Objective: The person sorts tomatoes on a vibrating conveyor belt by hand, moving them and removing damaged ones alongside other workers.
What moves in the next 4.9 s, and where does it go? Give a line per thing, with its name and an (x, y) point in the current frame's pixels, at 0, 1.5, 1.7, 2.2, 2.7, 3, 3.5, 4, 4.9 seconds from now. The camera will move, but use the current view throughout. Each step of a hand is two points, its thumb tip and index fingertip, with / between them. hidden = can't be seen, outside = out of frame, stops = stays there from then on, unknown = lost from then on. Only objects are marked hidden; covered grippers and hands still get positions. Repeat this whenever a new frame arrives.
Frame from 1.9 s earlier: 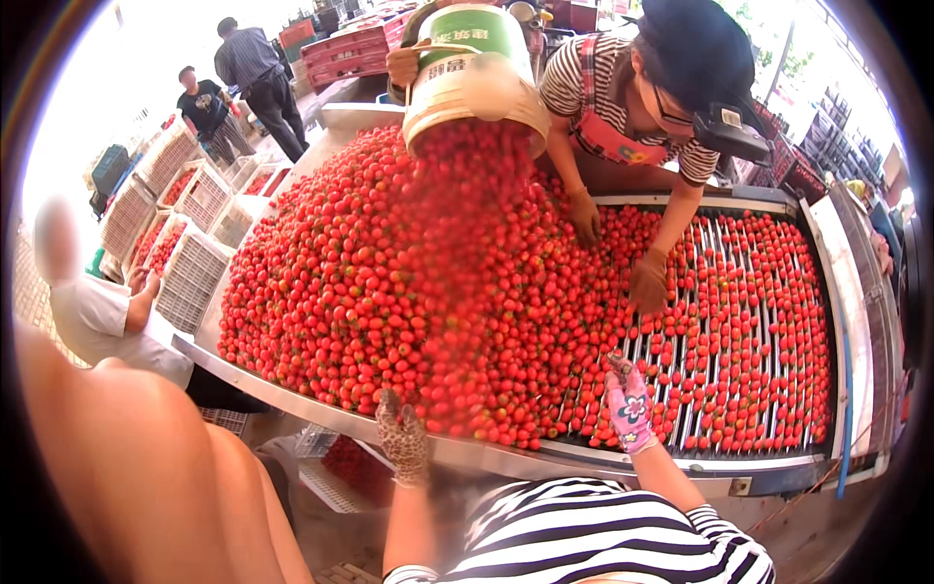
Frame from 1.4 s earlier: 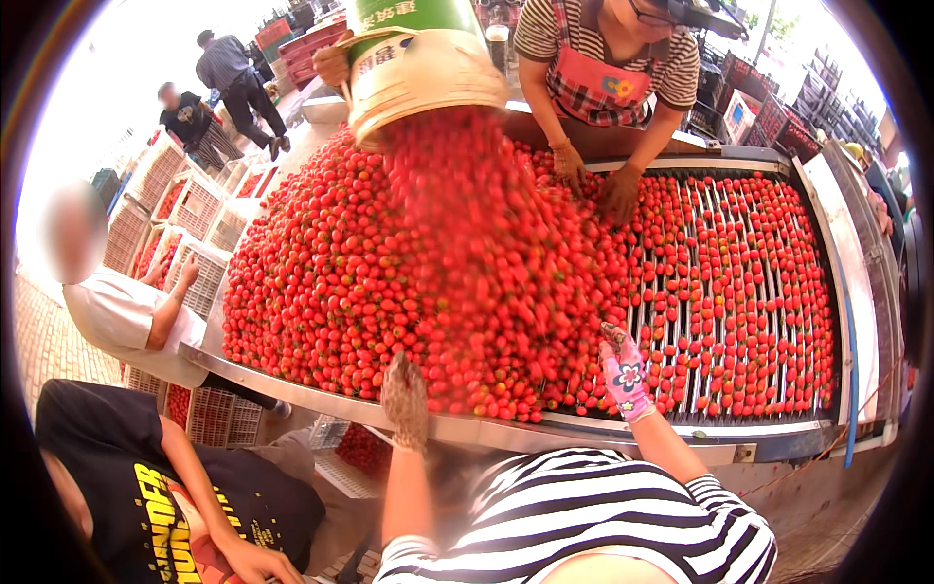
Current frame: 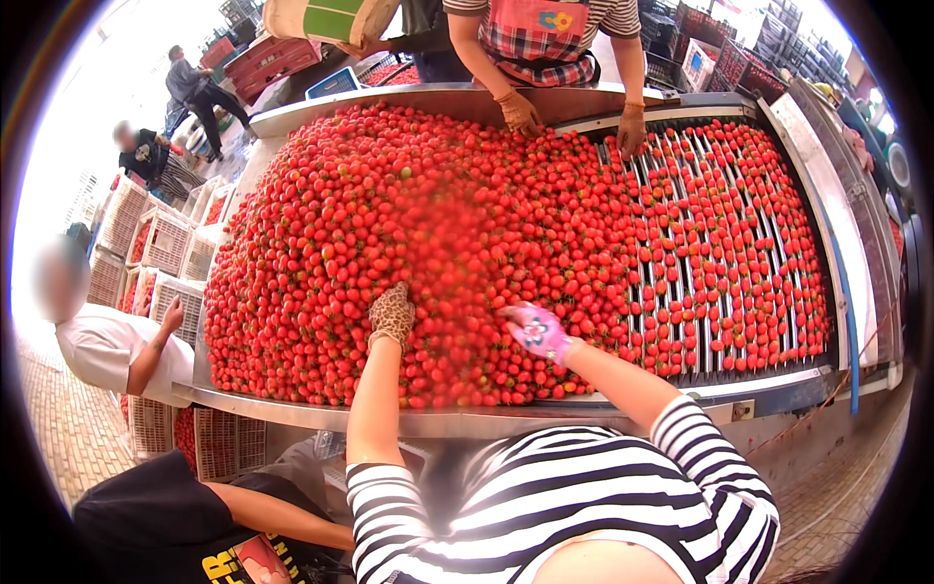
red cherry tomato: hidden hidden hidden hidden hidden hidden (689, 321) (483, 368) (256, 388)
left hand: (408, 300)/(403, 291) (492, 306)/(492, 286) (549, 325)/(551, 291) (527, 299)/(526, 286) (565, 318)/(570, 309) (556, 313)/(566, 303) (530, 317)/(539, 306) (522, 312)/(536, 306) (241, 360)/(249, 357)
right hand: (511, 324)/(504, 312) (535, 316)/(521, 324) (550, 287)/(534, 298) (590, 291)/(596, 283) (597, 299)/(600, 295) (662, 250)/(658, 249) (597, 388)/(604, 379) (506, 344)/(506, 307) (732, 323)/(728, 314)

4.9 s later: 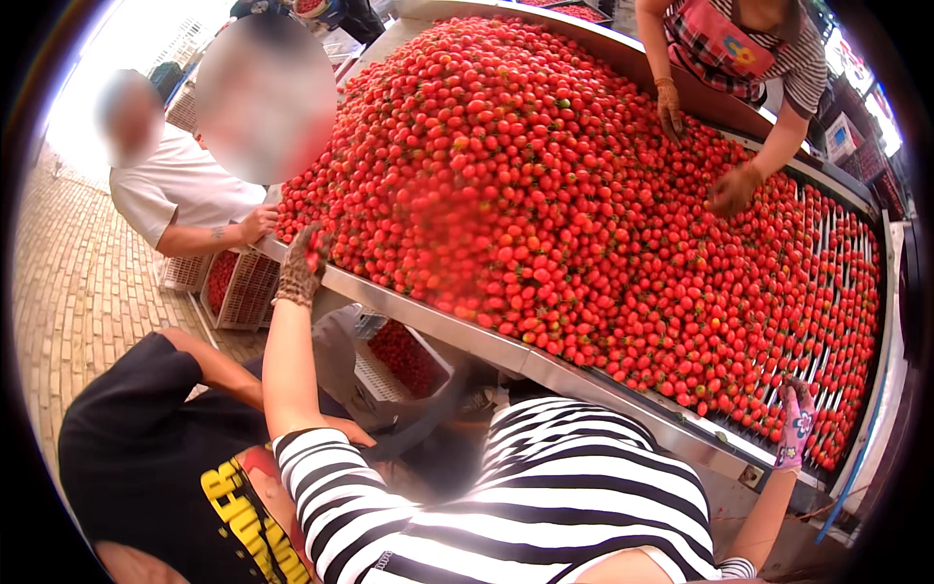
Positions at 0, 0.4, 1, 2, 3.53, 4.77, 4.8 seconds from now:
left hand: (306, 227)/(317, 226) (281, 224)/(261, 221) (625, 258)/(632, 232) (670, 301)/(681, 316) (560, 247)/(575, 252) (558, 238)/(577, 246) (558, 239)/(577, 246)
right hand: (791, 389)/(791, 380) (777, 367)/(777, 358) (728, 367)/(728, 361) (687, 337)/(693, 322) (677, 283)/(698, 276) (629, 266)/(631, 253) (639, 274)/(638, 267)

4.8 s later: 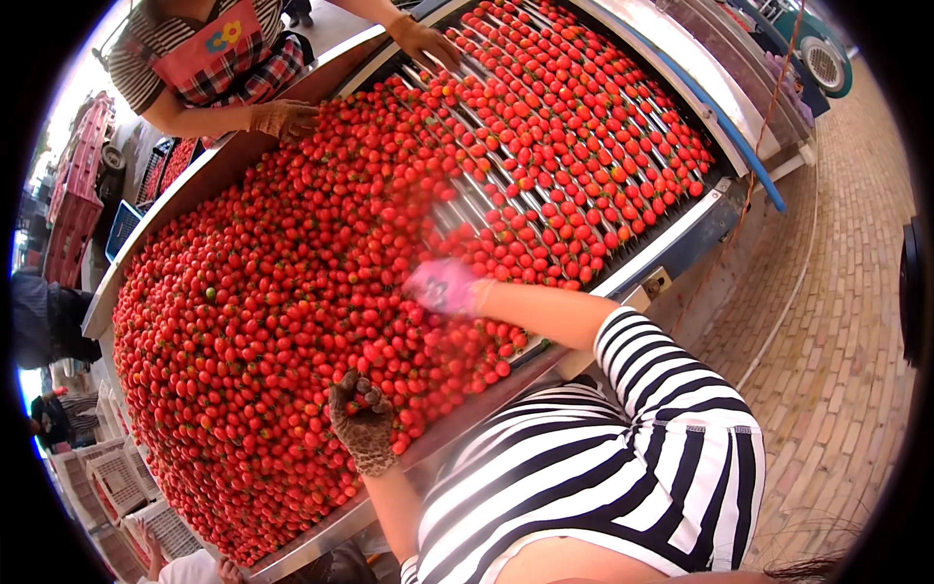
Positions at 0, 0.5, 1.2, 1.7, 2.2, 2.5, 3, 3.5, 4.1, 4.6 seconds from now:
handful of red cherry tomatoes: (360, 400) (410, 341) (399, 374) (367, 392) (371, 391) (411, 367) (416, 369) (403, 370) (416, 382) (402, 392)
left hand: (331, 390)/(346, 377) (392, 325)/(409, 304) (376, 362)/(386, 340) (348, 383)/(354, 365) (354, 376)/(363, 365) (394, 348)/(408, 343) (392, 352)/(412, 350) (376, 357)/(399, 341) (390, 372)/(411, 352) (375, 383)/(392, 369)
right hand: (419, 295)/(412, 288) (480, 245)/(479, 230) (483, 342)/(487, 291) (499, 223)/(492, 210) (503, 291)/(502, 286) (488, 302)/(490, 286) (525, 239)/(526, 232) (472, 305)/(472, 293) (414, 360)/(417, 341) (410, 299)/(408, 286)

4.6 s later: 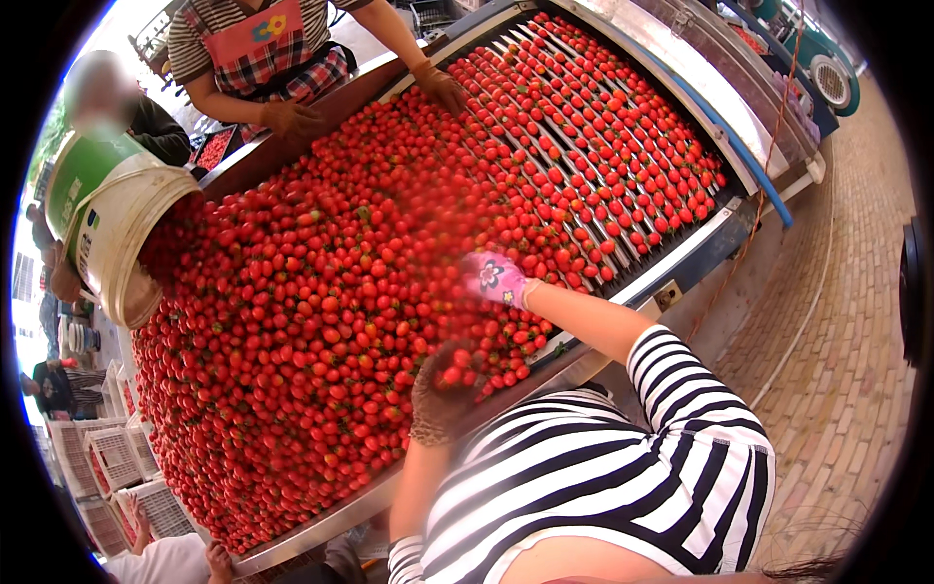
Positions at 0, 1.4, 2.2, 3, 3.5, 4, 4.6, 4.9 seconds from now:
handful of red cherry tomatoes: (458, 371) (374, 393) (361, 405) (343, 411) (299, 463) (349, 537) hidden hidden
left hand: (428, 359)/(449, 344) (342, 393)/(356, 377) (333, 404)/(342, 389) (317, 415)/(327, 404) (282, 476)/(278, 461) (342, 548)/(334, 537) (356, 480)/(357, 472) (397, 330)/(393, 306)
right hand: (466, 279)/(463, 267) (369, 377)/(374, 330) (461, 368)/(471, 314) (438, 224)/(448, 201) (416, 266)/(419, 248) (409, 268)/(413, 246) (489, 260)/(499, 235) (435, 299)/(442, 273)

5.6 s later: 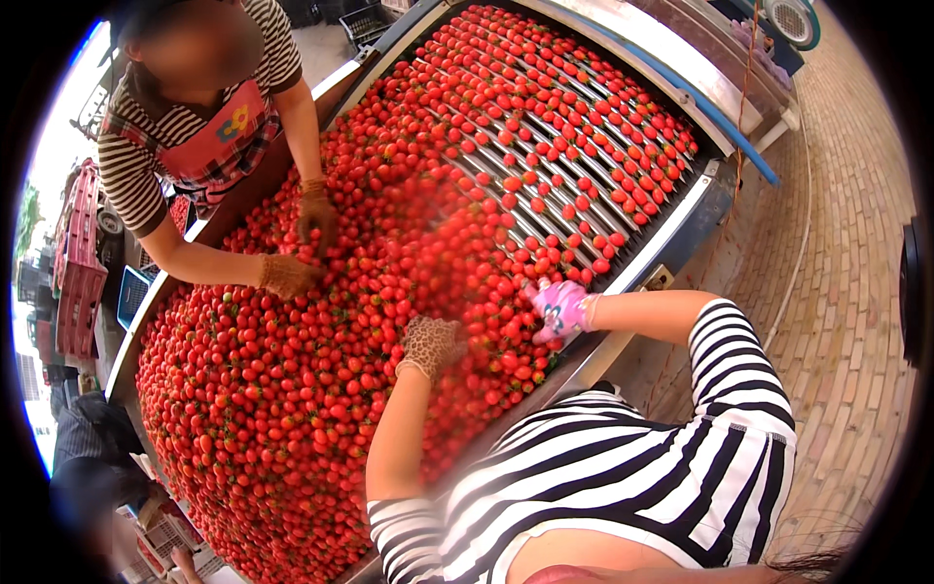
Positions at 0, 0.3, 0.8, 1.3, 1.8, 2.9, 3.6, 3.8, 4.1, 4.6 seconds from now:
left hand: (465, 345)/(453, 330) (430, 399)/(420, 384) (449, 236)/(438, 215) (439, 263)/(422, 238) (430, 276)/(419, 248) (339, 288)/(338, 273) (399, 301)/(403, 281) (454, 303)/(466, 278) (441, 343)/(451, 330) (325, 404)/(334, 382)
right hand: (540, 336)/(531, 284) (445, 393)/(439, 340) (473, 210)/(479, 185) (472, 111)/(473, 108) (488, 112)/(485, 108) (397, 301)/(400, 276) (520, 230)/(519, 207) (515, 280)/(514, 251) (449, 338)/(444, 308) (350, 410)/(356, 384)

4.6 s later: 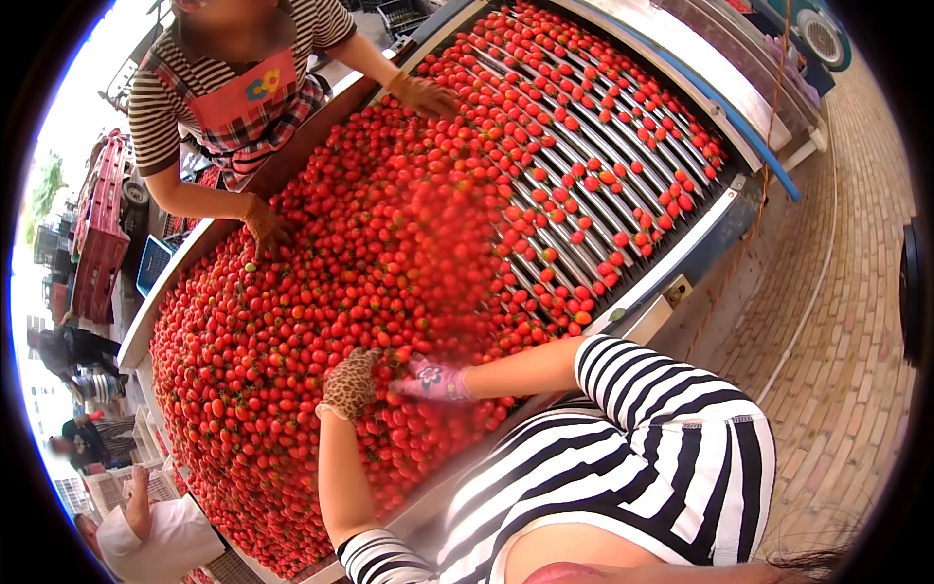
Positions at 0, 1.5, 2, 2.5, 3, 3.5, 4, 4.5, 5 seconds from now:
small bunch of damaged tomatoes: hidden hidden hidden hidden (335, 335) (359, 356) (384, 375) (339, 415) (342, 410)
left hand: (364, 377)/(375, 353) (378, 351)/(378, 323) (461, 279)/(463, 270) (461, 313)/(459, 296) (316, 323)/(325, 304) (414, 294)/(426, 283) (354, 350)/(392, 363) (320, 385)/(338, 388) (326, 381)/(342, 386)
right hand: (394, 385)/(399, 356) (469, 204)/(470, 189) (492, 249)/(494, 226) (481, 283)/(482, 259) (364, 406)/(360, 372) (513, 346)/(512, 342) (387, 369)/(360, 335) (570, 286)/(569, 248) (545, 395)/(538, 378)

